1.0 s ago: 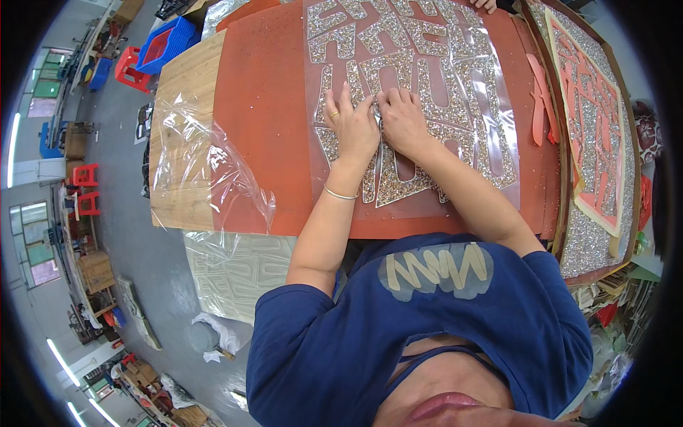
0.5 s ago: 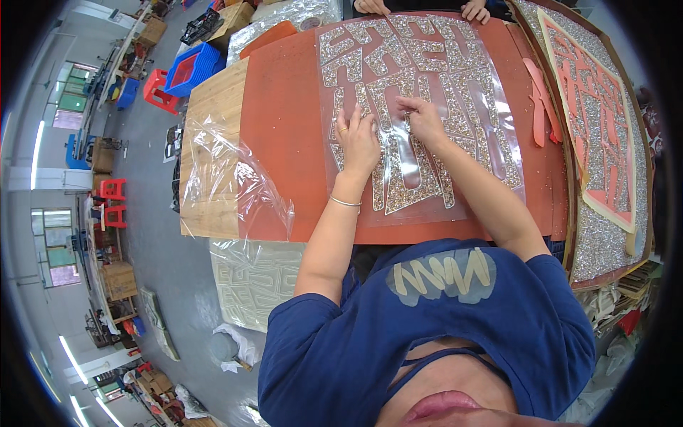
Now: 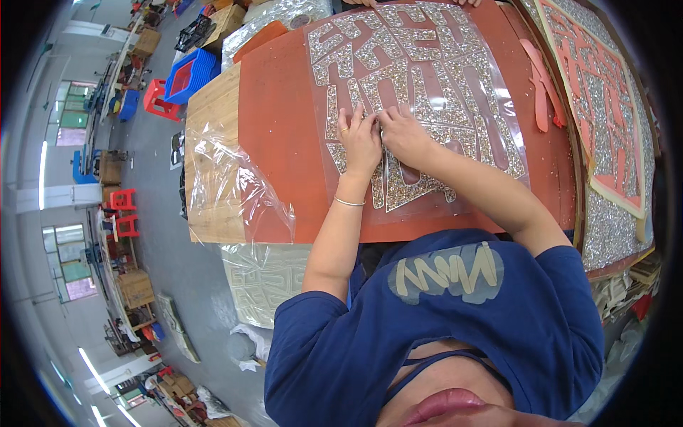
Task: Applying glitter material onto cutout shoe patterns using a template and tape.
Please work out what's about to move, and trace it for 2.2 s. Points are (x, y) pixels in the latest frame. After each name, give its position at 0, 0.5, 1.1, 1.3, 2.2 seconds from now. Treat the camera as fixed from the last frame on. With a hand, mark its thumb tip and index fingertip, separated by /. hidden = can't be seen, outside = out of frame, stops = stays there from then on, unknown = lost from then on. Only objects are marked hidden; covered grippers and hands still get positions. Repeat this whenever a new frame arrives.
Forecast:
left hand: (376, 128)/(374, 117) (375, 132)/(382, 117) (358, 138)/(358, 125) (371, 140)/(374, 125) (381, 133)/(379, 121)
right hand: (389, 135)/(388, 129) (539, 143)/(531, 142) (591, 185)/(593, 183) (431, 131)/(432, 129) (391, 118)/(385, 111)

